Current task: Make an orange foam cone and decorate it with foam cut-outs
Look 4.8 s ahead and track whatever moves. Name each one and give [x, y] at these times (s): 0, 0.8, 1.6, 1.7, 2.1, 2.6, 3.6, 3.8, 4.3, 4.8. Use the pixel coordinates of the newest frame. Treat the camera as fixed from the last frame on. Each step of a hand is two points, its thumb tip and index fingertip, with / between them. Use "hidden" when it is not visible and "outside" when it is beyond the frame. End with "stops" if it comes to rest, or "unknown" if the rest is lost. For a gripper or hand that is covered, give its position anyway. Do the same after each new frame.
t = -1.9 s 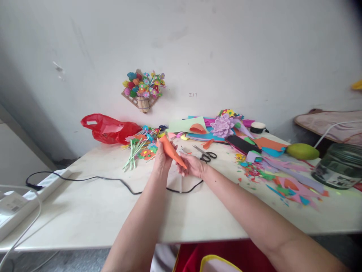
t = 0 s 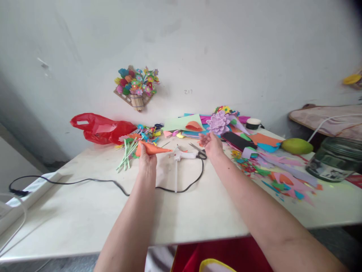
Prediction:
orange foam cone: [150, 150] [170, 144] [174, 144] [174, 144] [176, 143] [178, 142] [168, 143] [163, 146] [160, 149] [156, 148]
left hand: [141, 143]/[142, 143] [171, 140]/[172, 139] [158, 142]/[158, 146] [158, 143]/[158, 146] [164, 141]/[165, 142] [157, 142]/[159, 149] [172, 141]/[174, 145] [164, 137]/[166, 142] [156, 137]/[162, 143] [155, 137]/[158, 142]
right hand: [211, 129]/[207, 134] [170, 154]/[175, 156] [175, 151]/[176, 153] [176, 151]/[176, 152] [177, 149]/[176, 151] [179, 147]/[178, 151] [167, 161]/[172, 163] [168, 158]/[170, 160] [194, 145]/[193, 146] [192, 158]/[191, 155]

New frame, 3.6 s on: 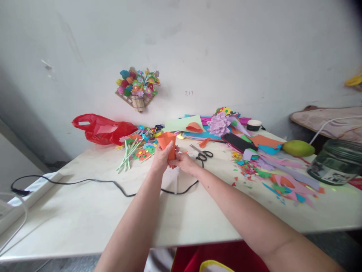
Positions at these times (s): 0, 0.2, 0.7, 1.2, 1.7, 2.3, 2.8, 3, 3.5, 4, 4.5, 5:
orange foam cone: [168, 144] [163, 147] [160, 150] [156, 149] [154, 149] [160, 148] [160, 147] [161, 147] [159, 146] [162, 147] [162, 145] [166, 149]
black-handled scissors: [201, 153] [201, 153] [201, 153] [201, 153] [201, 153] [201, 153] [201, 153] [201, 153] [201, 153] [199, 151] [198, 148] [193, 143]
left hand: [172, 142]/[174, 146] [164, 138]/[166, 143] [156, 138]/[163, 144] [155, 138]/[158, 143] [146, 137]/[156, 141] [154, 137]/[161, 141] [160, 139]/[161, 142] [160, 138]/[161, 142] [154, 137]/[159, 141] [161, 139]/[165, 142] [167, 142]/[166, 144] [164, 143]/[169, 152]
right hand: [167, 162]/[172, 164] [168, 159]/[170, 161] [194, 146]/[193, 147] [192, 159]/[191, 156] [187, 156]/[187, 153] [183, 156]/[184, 152] [168, 162]/[174, 166] [169, 162]/[173, 166] [169, 164]/[173, 168] [204, 155]/[204, 151] [204, 152]/[202, 150] [190, 146]/[188, 147]

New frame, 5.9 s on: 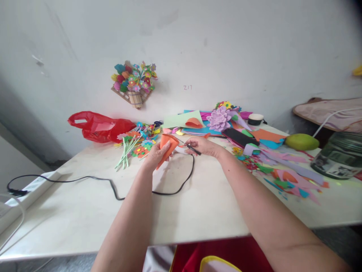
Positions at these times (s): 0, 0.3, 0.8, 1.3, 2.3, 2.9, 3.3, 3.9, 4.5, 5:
black-handled scissors: [186, 145] [186, 144] [186, 144] [186, 145] [187, 145] [189, 143] [185, 136] stops
left hand: [171, 142]/[171, 150] [171, 143]/[172, 149] [171, 142]/[172, 148] [171, 143]/[171, 150] [169, 143]/[169, 151] [170, 145]/[170, 154] [172, 148]/[171, 154] [174, 147]/[169, 143] [172, 148]/[166, 141] [177, 152]/[171, 139]
right hand: [185, 152]/[185, 149] [184, 152]/[185, 149] [183, 152]/[184, 148] [184, 152]/[185, 149] [185, 152]/[186, 148] [184, 150]/[186, 148] [180, 146]/[183, 141] [180, 143]/[180, 140] [179, 140]/[181, 141] [180, 143]/[181, 137]

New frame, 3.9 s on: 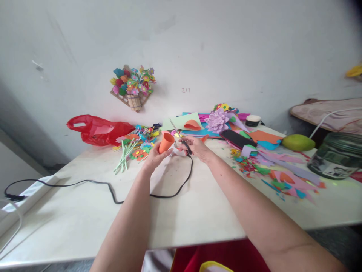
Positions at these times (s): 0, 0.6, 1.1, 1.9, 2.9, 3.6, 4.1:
orange foam cone: [166, 144] [167, 147] [171, 148] [167, 143] [154, 141] [161, 139] [170, 140]
black-handled scissors: [182, 139] [183, 139] [182, 138] [184, 137] hidden [201, 151] [201, 151]
left hand: [172, 150]/[168, 145] [171, 151]/[164, 143] [176, 154]/[170, 142] [173, 150]/[165, 147] [165, 145]/[160, 145] [172, 145]/[173, 142] [179, 147]/[180, 142]
right hand: [178, 145]/[179, 143] [177, 143]/[179, 143] [178, 146]/[179, 140] [180, 138]/[181, 140] unknown

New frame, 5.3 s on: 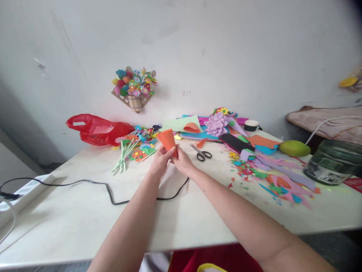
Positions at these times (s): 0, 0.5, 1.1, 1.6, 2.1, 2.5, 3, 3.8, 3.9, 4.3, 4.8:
orange foam cone: [168, 141] [167, 141] [164, 143] [166, 145] [167, 145] [163, 148] [166, 149] [174, 151] stops
left hand: [175, 148]/[174, 144] [174, 146]/[170, 142] [169, 144]/[169, 144] [168, 144]/[170, 144] [169, 144]/[172, 145] [164, 143]/[167, 143] [168, 144]/[170, 147] [177, 149]/[180, 152] [176, 148]/[180, 152] [177, 146]/[178, 153] [174, 146]/[172, 157]
right hand: [171, 156]/[171, 149] [172, 155]/[173, 151] [168, 158]/[170, 153] [166, 158]/[169, 156] [166, 157]/[170, 155] [182, 145]/[180, 152] [181, 143]/[185, 155] [179, 144]/[179, 148] [179, 144]/[180, 149] [179, 143]/[177, 142] [180, 142]/[179, 146]

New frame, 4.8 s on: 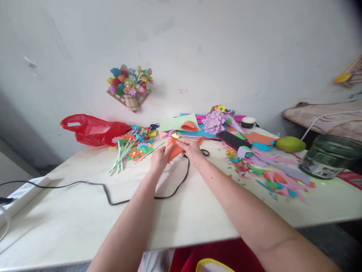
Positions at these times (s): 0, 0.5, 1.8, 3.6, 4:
left hand: [171, 145]/[170, 155] [170, 145]/[166, 154] [164, 144]/[160, 152] [167, 144]/[169, 151] [164, 143]/[167, 151]
right hand: [177, 141]/[176, 144] [175, 141]/[178, 148] [175, 143]/[176, 149] [173, 149]/[170, 143] [176, 146]/[173, 142]

